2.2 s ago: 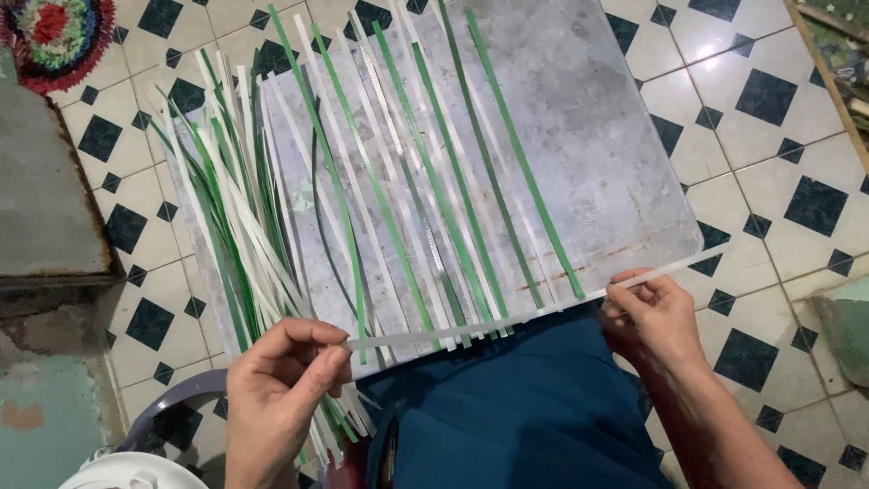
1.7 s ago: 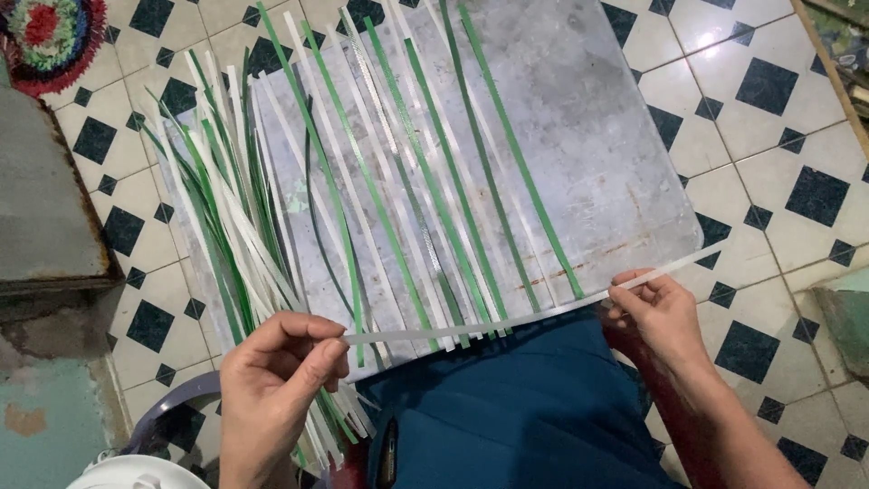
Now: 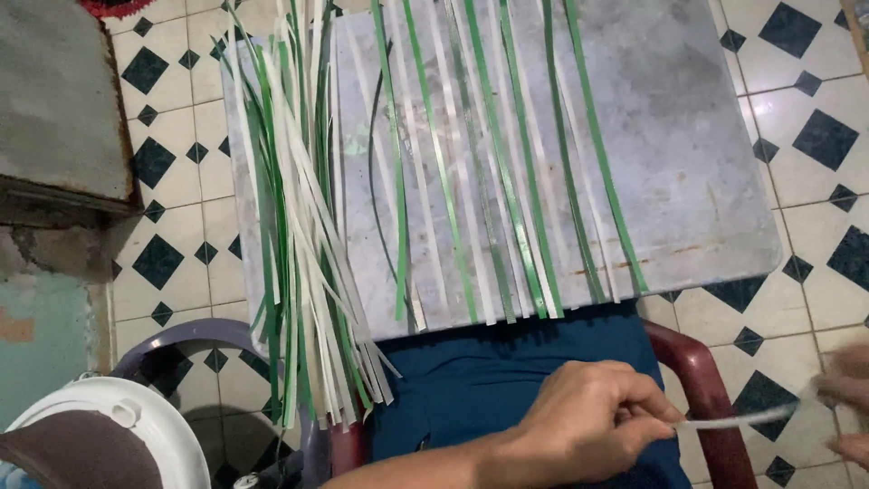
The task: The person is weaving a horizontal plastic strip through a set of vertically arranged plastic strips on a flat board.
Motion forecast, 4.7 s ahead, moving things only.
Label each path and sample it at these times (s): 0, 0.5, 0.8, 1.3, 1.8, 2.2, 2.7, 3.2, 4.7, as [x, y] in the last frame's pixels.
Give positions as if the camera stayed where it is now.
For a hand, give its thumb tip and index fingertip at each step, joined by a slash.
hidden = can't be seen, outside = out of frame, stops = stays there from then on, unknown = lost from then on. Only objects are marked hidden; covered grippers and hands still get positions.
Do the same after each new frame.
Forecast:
translucent white plastic strip: [747, 420] [684, 367] [717, 265] [761, 124] [739, 117] [739, 107] [739, 109] [732, 108] [679, 137]
bright green plastic strip: [597, 143] [597, 143] [597, 143] [597, 143] [597, 143] [604, 129] [609, 107] [615, 73] outside
dark green plastic strip: [561, 136] [561, 136] [561, 136] [561, 136] [561, 136] [561, 136] [564, 128] [564, 116] [571, 117]
long green plastic strip: [504, 163] [504, 163] [504, 163] [504, 163] [504, 163] [493, 128] [503, 137] stops
left hand: [665, 423]/[675, 420] [586, 408]/[596, 398] [539, 273]/[535, 221] [544, 223]/[550, 147] [567, 217]/[572, 130] [600, 220]/[613, 141] [602, 213]/[616, 140] [605, 208]/[617, 142] [609, 223]/[621, 155]

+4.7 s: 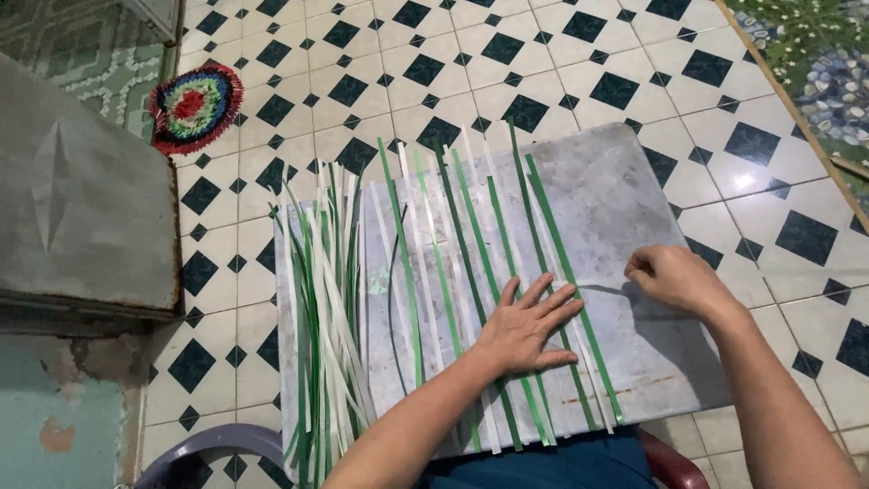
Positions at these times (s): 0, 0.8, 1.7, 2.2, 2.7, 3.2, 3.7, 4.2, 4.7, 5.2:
translucent white plastic strip: [625, 291] [697, 258] [690, 269] [664, 277] [664, 277] [664, 277] [663, 288] [667, 279] [601, 285] [600, 286]
dark green plastic strip: [542, 265] [542, 265] [542, 265] [534, 231] [536, 238] [536, 241] [537, 242] [545, 240] [558, 276] [558, 276]
left hand: [578, 362]/[582, 303] [579, 361]/[584, 301] [575, 360]/[581, 300] [577, 361]/[576, 305] [571, 360]/[570, 309] [571, 363]/[570, 312] [575, 360]/[572, 311] [578, 360]/[581, 307] [578, 366]/[588, 302] [534, 312]/[512, 263]
right hand: [627, 275]/[630, 277] [593, 275]/[597, 271] [593, 279]/[596, 272] [535, 276]/[536, 273] [538, 291]/[539, 281] [535, 287]/[538, 280] [533, 290]/[538, 285] [531, 284]/[539, 282] [611, 281]/[629, 269] [608, 289]/[624, 283]

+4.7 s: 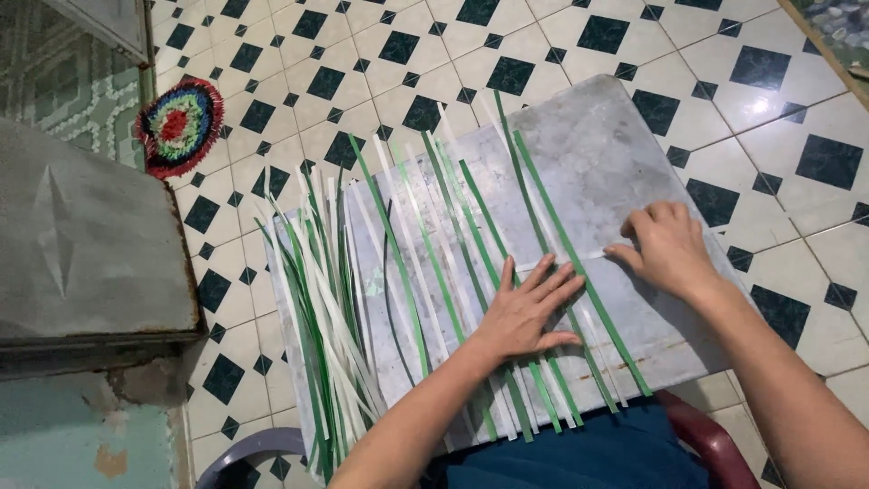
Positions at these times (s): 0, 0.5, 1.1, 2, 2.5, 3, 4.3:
translucent white plastic strip: [600, 254] [600, 255] [598, 253] [697, 254] [696, 253] [674, 248] [670, 247]
short green plastic strip: [504, 255] [504, 255] [504, 255] [522, 292] [523, 292] [529, 290] [521, 299]
left hand: [580, 344]/[584, 277] [528, 295]/[501, 246] [537, 312]/[501, 251] [481, 181]/[448, 161] [474, 182]/[458, 168] [482, 179]/[474, 178] [515, 306]/[492, 244]
right hand: [609, 249]/[628, 234] [609, 258]/[625, 248] [596, 255]/[605, 244] [598, 258]/[613, 259] [596, 257]/[614, 260] [590, 256]/[597, 253] [589, 260]/[592, 256]

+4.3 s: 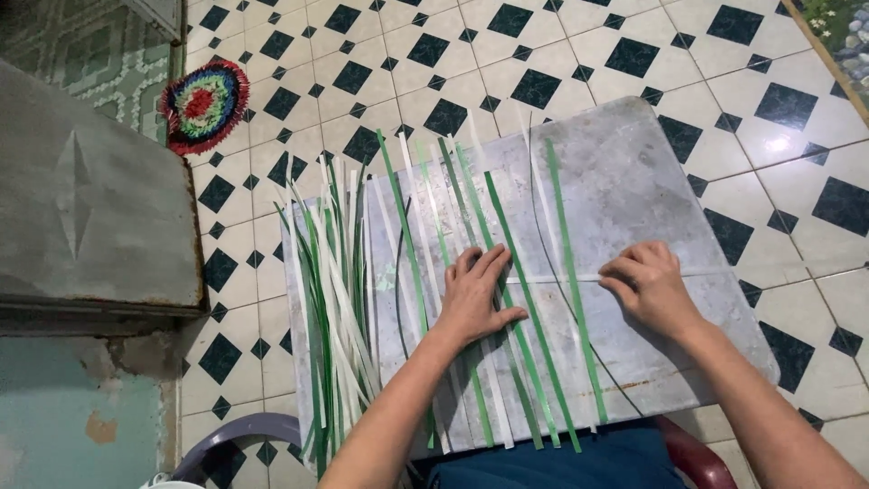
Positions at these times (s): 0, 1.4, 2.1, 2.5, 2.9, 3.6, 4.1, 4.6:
translucent white plastic strip: [686, 273] [656, 275] [657, 280] [641, 278] [622, 278] [642, 272] stops
bright green plastic strip: [572, 278] [572, 278] [572, 278] [572, 278] [572, 278] [564, 271] [561, 263] [562, 283]
dark green plastic strip: [553, 272] [532, 245] [531, 255] [548, 274] [548, 274] [536, 264] [534, 261] [541, 254]
short green plastic strip: [532, 310] [512, 259] [531, 314] [531, 314] [531, 302] [506, 278] [519, 268] [520, 263]
long green plastic strip: [521, 340] [509, 307] [508, 288] [508, 288] [510, 289] [501, 278] stops
left hand: [525, 316]/[508, 252] [488, 228]/[477, 231] [485, 234]/[485, 236] [504, 292]/[494, 269] [504, 287]/[493, 281] [496, 292]/[486, 287] stops
right hand: [604, 278]/[606, 275] [520, 282]/[523, 284] [540, 281]/[536, 270] [648, 274]/[651, 262] [626, 271]/[623, 262] [518, 338]/[506, 295] [522, 328]/[525, 281] [509, 336]/[511, 298]

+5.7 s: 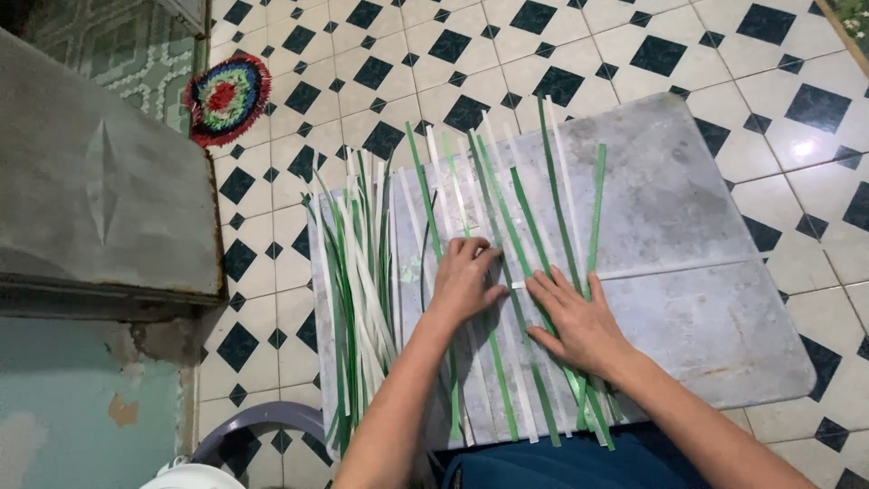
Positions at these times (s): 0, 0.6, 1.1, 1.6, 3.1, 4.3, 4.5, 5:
dark green plastic strip: [572, 265] [564, 260] [563, 257] [565, 258] [565, 258] [552, 263] stops
short green plastic strip: [545, 264] [533, 263] [536, 272] [536, 272] [536, 272] [533, 280] [544, 307] [544, 307]
left hand: [502, 289]/[497, 254] [512, 307]/[499, 252] [505, 318]/[484, 251] [513, 322]/[494, 253] [492, 295]/[506, 264] [515, 318]/[507, 249] stops
right hand: [526, 329]/[524, 282] [517, 331]/[523, 273] [524, 324]/[537, 280] [525, 323]/[538, 282] [531, 324]/[541, 287] [535, 327]/[541, 281] [566, 305]/[580, 266] [596, 293]/[620, 248]

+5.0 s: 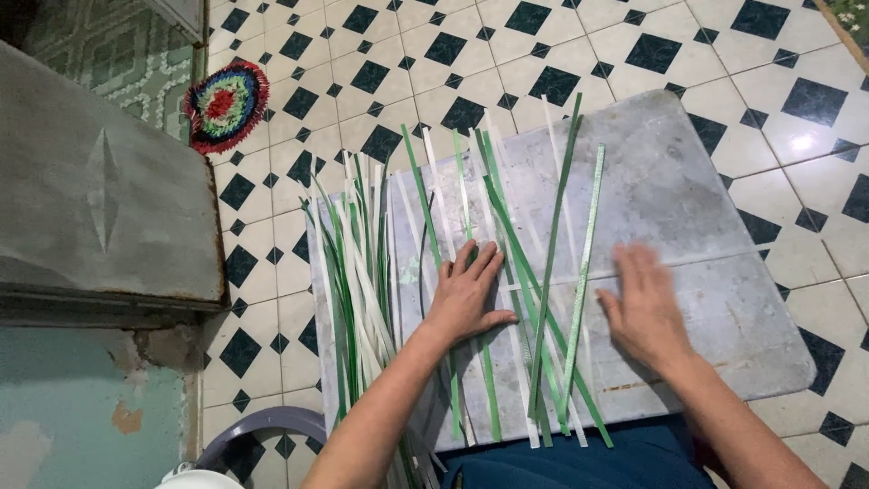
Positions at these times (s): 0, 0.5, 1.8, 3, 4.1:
translucent white plastic strip: [672, 265] [642, 269] [703, 258] stops
bright green plastic strip: [582, 283] [582, 283] [586, 278] [604, 277] [598, 276]
dark green plastic strip: [549, 269] [549, 269] [557, 248] [558, 255] [561, 264]
short green plastic strip: [543, 307] [543, 307] [537, 239] [534, 244] [530, 232]
long green plastic strip: [524, 285] [524, 285] [540, 356] stops
left hand: [518, 322]/[500, 255] [535, 322]/[511, 252] [582, 331]/[563, 256] [590, 321]/[561, 259] [590, 318]/[562, 248]
right hand: [594, 291]/[618, 247] [613, 293]/[653, 252] [578, 305]/[606, 250] [578, 287]/[613, 238] [595, 291]/[599, 254]

